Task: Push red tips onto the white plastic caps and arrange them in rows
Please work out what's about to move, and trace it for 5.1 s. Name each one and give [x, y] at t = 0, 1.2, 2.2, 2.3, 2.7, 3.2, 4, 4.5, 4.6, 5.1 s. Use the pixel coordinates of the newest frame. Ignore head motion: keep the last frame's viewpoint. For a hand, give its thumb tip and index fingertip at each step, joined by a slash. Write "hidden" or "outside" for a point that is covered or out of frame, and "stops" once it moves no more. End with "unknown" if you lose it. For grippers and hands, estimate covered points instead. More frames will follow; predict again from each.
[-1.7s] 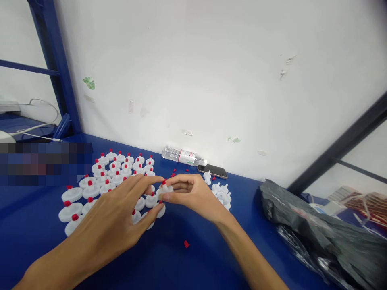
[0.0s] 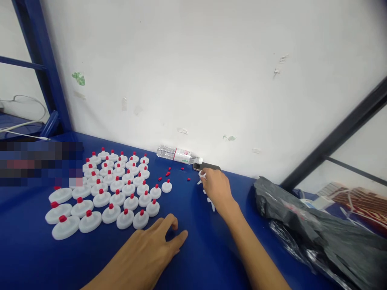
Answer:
white plastic cap: hidden [157, 185] [154, 184] [152, 185] [174, 172] [184, 182] [181, 197] stops
small red tip: hidden [146, 190] [148, 192] [148, 193] hidden hidden [183, 190] stops
left hand: [162, 241]/[184, 237] [146, 189]/[147, 191] [145, 191]/[148, 190] [144, 192]/[150, 191] [144, 187]/[146, 179] [136, 181]/[133, 160] [136, 181]/[133, 163] [140, 182]/[142, 176] [141, 184]/[143, 179] [158, 207]/[168, 184]
right hand: [204, 177]/[201, 175] [153, 183]/[153, 179] [140, 200]/[147, 177] [134, 206]/[145, 179] [162, 178]/[167, 167] [174, 182]/[179, 180] [195, 166]/[199, 168] [204, 191]/[209, 189] [204, 191]/[209, 191] [174, 177]/[179, 192]

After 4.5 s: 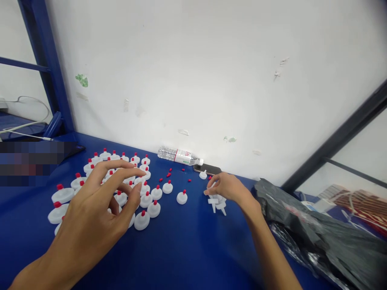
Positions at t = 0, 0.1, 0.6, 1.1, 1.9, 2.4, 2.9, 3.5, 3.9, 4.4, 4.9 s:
white plastic cap: hidden hidden [177, 187] [158, 199] [157, 197] [157, 197] [156, 197] [169, 192] [166, 207] stops
small red tip: hidden hidden hidden hidden hidden hidden hidden [172, 185] [170, 192] [169, 199] [168, 200]
left hand: [142, 183]/[144, 177] [143, 185]/[145, 180] [159, 208]/[170, 185] [147, 198]/[158, 193] [149, 198]/[159, 185] [149, 198]/[160, 188] [148, 197]/[161, 188] [148, 193]/[155, 180] [147, 192]/[155, 186] stops
right hand: [205, 193]/[210, 191] [205, 193]/[209, 193] [175, 178]/[181, 193] [182, 172]/[180, 184] [186, 173]/[185, 177] [166, 192]/[165, 188] [163, 193]/[164, 187] [169, 189]/[170, 191] [164, 204]/[162, 204] [163, 206]/[160, 200] [211, 173]/[212, 176]

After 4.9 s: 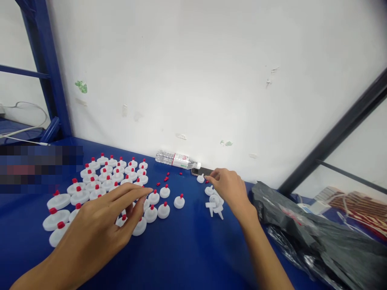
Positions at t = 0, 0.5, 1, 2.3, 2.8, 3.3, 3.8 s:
white plastic cap: hidden [184, 178] [150, 198] [150, 203] [149, 204] [156, 200] [183, 189]
small red tip: hidden hidden hidden [179, 179] [154, 193] [163, 188] hidden
left hand: [144, 200]/[151, 193] [150, 201]/[154, 187] [151, 203]/[153, 185] [151, 207]/[154, 190] [152, 208]/[153, 199] [159, 213]/[152, 204] [150, 203]/[152, 200]
right hand: [208, 177]/[209, 179] [190, 175]/[188, 178] [207, 163]/[201, 166] [178, 183]/[179, 181] [149, 204]/[154, 199] [155, 192]/[162, 188] [183, 184]/[183, 187]

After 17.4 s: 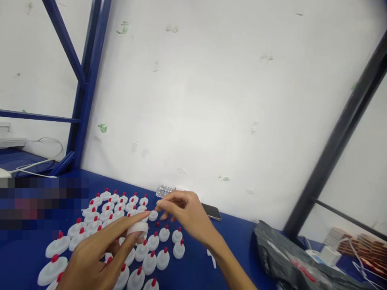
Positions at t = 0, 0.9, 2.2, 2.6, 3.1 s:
white plastic cap: hidden [143, 235] [153, 244] [158, 240] [154, 222]
small red tip: hidden hidden [164, 232] [169, 227] [156, 211]
right hand: [157, 206]/[155, 212] [165, 212]/[164, 216] [157, 238]/[163, 236] [166, 227]/[169, 235] [154, 219]/[155, 218]

